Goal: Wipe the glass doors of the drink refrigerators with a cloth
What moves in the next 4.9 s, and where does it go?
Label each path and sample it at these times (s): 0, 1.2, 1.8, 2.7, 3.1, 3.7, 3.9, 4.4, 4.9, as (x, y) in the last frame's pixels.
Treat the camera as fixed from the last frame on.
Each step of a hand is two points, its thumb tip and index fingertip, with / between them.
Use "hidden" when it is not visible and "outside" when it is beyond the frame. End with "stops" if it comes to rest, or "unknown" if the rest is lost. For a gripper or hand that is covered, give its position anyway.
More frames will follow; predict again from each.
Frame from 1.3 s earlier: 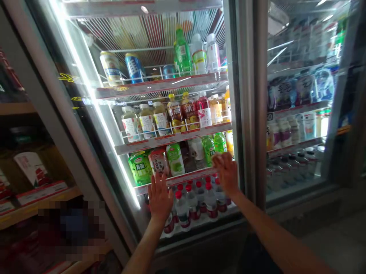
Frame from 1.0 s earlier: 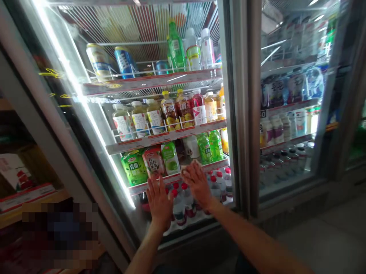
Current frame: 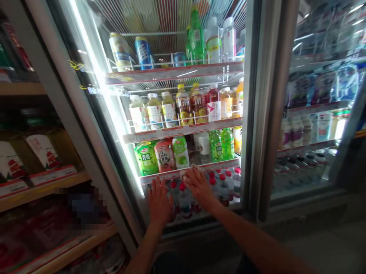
crumpled white cloth: (189, 174) (133, 162) (174, 174) (219, 163) (240, 145) (234, 156) (238, 112) (236, 57) outside
left hand: (168, 194)/(163, 179) (133, 200)/(123, 187) (148, 194)/(143, 179) (198, 184)/(202, 169) (205, 182)/(210, 167) (194, 171)/(196, 158) (186, 145)/(185, 132) (189, 105)/(186, 87) (161, 22)/outside
right hand: (195, 184)/(187, 177) (141, 178)/(129, 174) (179, 184)/(169, 181) (221, 170)/(213, 164) (242, 158)/(236, 147) (236, 160)/(233, 150) (238, 122)/(239, 107) unknown

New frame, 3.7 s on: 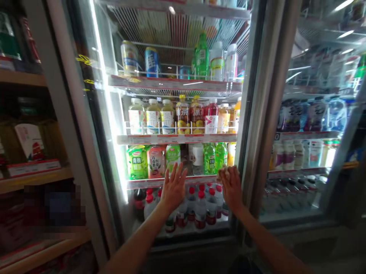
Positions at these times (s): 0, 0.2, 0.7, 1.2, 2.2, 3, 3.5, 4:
crumpled white cloth: (225, 171) (233, 129) (235, 78) (239, 7) outside outside (143, 9) (172, 13)
left hand: (184, 182)/(187, 169) (179, 155)/(180, 141) (187, 116)/(185, 98) (170, 39)/(165, 14) outside (93, 18)/outside (98, 15)/outside (106, 17)/outside
right hand: (227, 176)/(225, 166) (233, 138)/(234, 125) unknown

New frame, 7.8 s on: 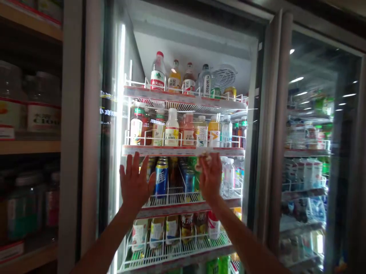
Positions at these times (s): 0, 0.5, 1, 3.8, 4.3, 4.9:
crumpled white cloth: (205, 161) (175, 158) (178, 152) hidden hidden (165, 138)
left hand: (154, 173)/(148, 156) (147, 176)/(142, 160) (139, 157)/(129, 139) unknown
right hand: (206, 170)/(203, 158) (186, 166)/(180, 154) (189, 157)/(183, 146) (227, 141)/(228, 129) (229, 142)/(229, 131) (236, 146)/(240, 133)

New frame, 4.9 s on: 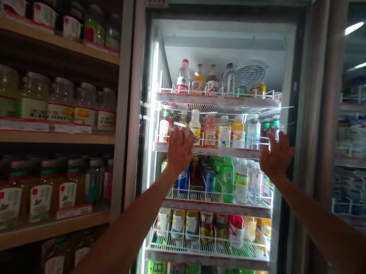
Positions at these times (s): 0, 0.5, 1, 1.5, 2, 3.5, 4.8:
crumpled white cloth: (188, 135) (204, 145) (207, 164) (199, 165) (175, 167) (178, 129) (221, 117)
left hand: (190, 146)/(191, 135) (201, 155)/(206, 146) (199, 169)/(205, 160) (193, 173)/(199, 164) (175, 178)/(180, 168) (189, 146)/(193, 134) (225, 129)/(227, 117)

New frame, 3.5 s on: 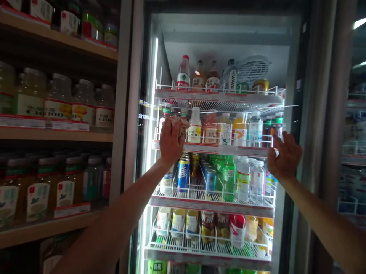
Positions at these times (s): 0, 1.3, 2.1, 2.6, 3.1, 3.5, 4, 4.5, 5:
crumpled white cloth: (178, 126) (223, 114) (216, 161) (191, 141) (179, 135) (205, 167) (193, 151) (190, 157) (170, 152)
left hand: (190, 143)/(193, 131) (227, 126)/(229, 114) (208, 164)/(217, 154) (189, 151)/(191, 135) (177, 143)/(178, 129) (196, 166)/(205, 159) (186, 155)/(192, 145) (184, 162)/(190, 153) (171, 160)/(175, 148)

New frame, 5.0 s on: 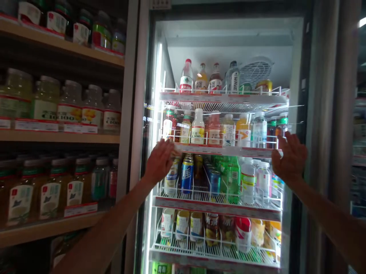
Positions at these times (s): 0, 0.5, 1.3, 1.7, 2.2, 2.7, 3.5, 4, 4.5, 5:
crumpled white cloth: (174, 153) (162, 154) (189, 148) (215, 150) (210, 139) (215, 129) (211, 175) (192, 175) (194, 188) (190, 188)
left hand: (175, 161)/(178, 149) (166, 166)/(168, 154) (187, 157)/(192, 147) (209, 156)/(216, 147) (205, 147)/(211, 137) (211, 139)/(216, 128) (202, 173)/(210, 165) (184, 176)/(192, 166) (186, 190)/(195, 181) (182, 187)/(191, 178)
right hand: (272, 149)/(278, 136) (274, 149)/(279, 135) (241, 153)/(244, 138) stops

